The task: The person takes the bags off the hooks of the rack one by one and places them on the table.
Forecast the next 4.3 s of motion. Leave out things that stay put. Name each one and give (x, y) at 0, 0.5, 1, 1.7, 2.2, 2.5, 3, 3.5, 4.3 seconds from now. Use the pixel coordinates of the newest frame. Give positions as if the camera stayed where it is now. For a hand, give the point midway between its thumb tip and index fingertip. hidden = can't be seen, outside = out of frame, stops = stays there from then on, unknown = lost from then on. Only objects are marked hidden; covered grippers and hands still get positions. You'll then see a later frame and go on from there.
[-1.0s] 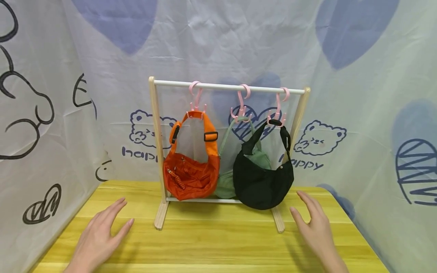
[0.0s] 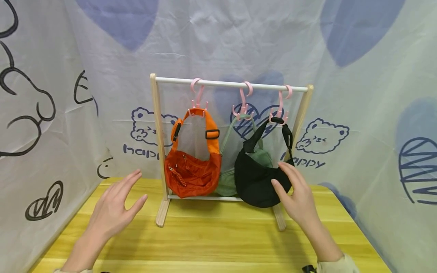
left hand: (148, 182) (157, 166) (167, 155) (175, 134) (183, 119) (186, 107) (190, 88) (197, 83) (199, 86)
right hand: (271, 170) (259, 160) (253, 151) (243, 140) (237, 131) (231, 126) (220, 121) (212, 118) (206, 113)

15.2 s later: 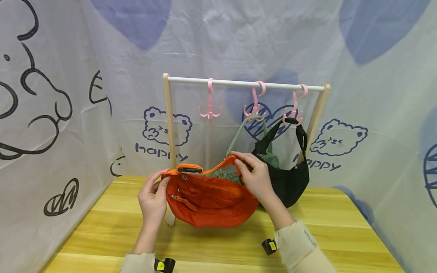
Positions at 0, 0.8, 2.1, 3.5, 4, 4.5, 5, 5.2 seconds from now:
orange waist bag: (212, 199) (205, 206) (199, 206) (149, 212) (136, 216) (134, 220) (134, 223) (135, 223)
left hand: (170, 171) (164, 171) (153, 171) (112, 175) (103, 181) (101, 188) (103, 197) (103, 197)
right hand: (231, 156) (233, 184) (240, 197) (193, 196) (178, 201) (178, 203) (180, 206) (180, 206)

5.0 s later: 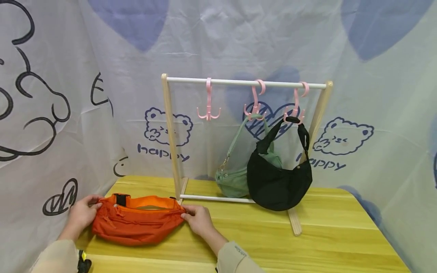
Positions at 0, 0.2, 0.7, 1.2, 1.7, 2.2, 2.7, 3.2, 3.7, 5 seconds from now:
left hand: (106, 197) (107, 197) (109, 194) (115, 192) (129, 191) (145, 186) (165, 181) (181, 169) (202, 157) (237, 131)
right hand: (181, 206) (182, 207) (183, 206) (190, 207) (205, 204) (223, 197) (247, 189) (273, 173) (293, 147) (263, 94)

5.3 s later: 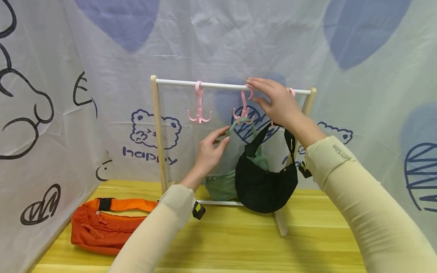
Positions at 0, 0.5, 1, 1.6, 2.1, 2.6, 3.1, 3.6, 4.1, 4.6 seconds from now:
left hand: (227, 132) (229, 128) (231, 125) (230, 124) (229, 123) (228, 120) (228, 118) (229, 116) (229, 114) (231, 112)

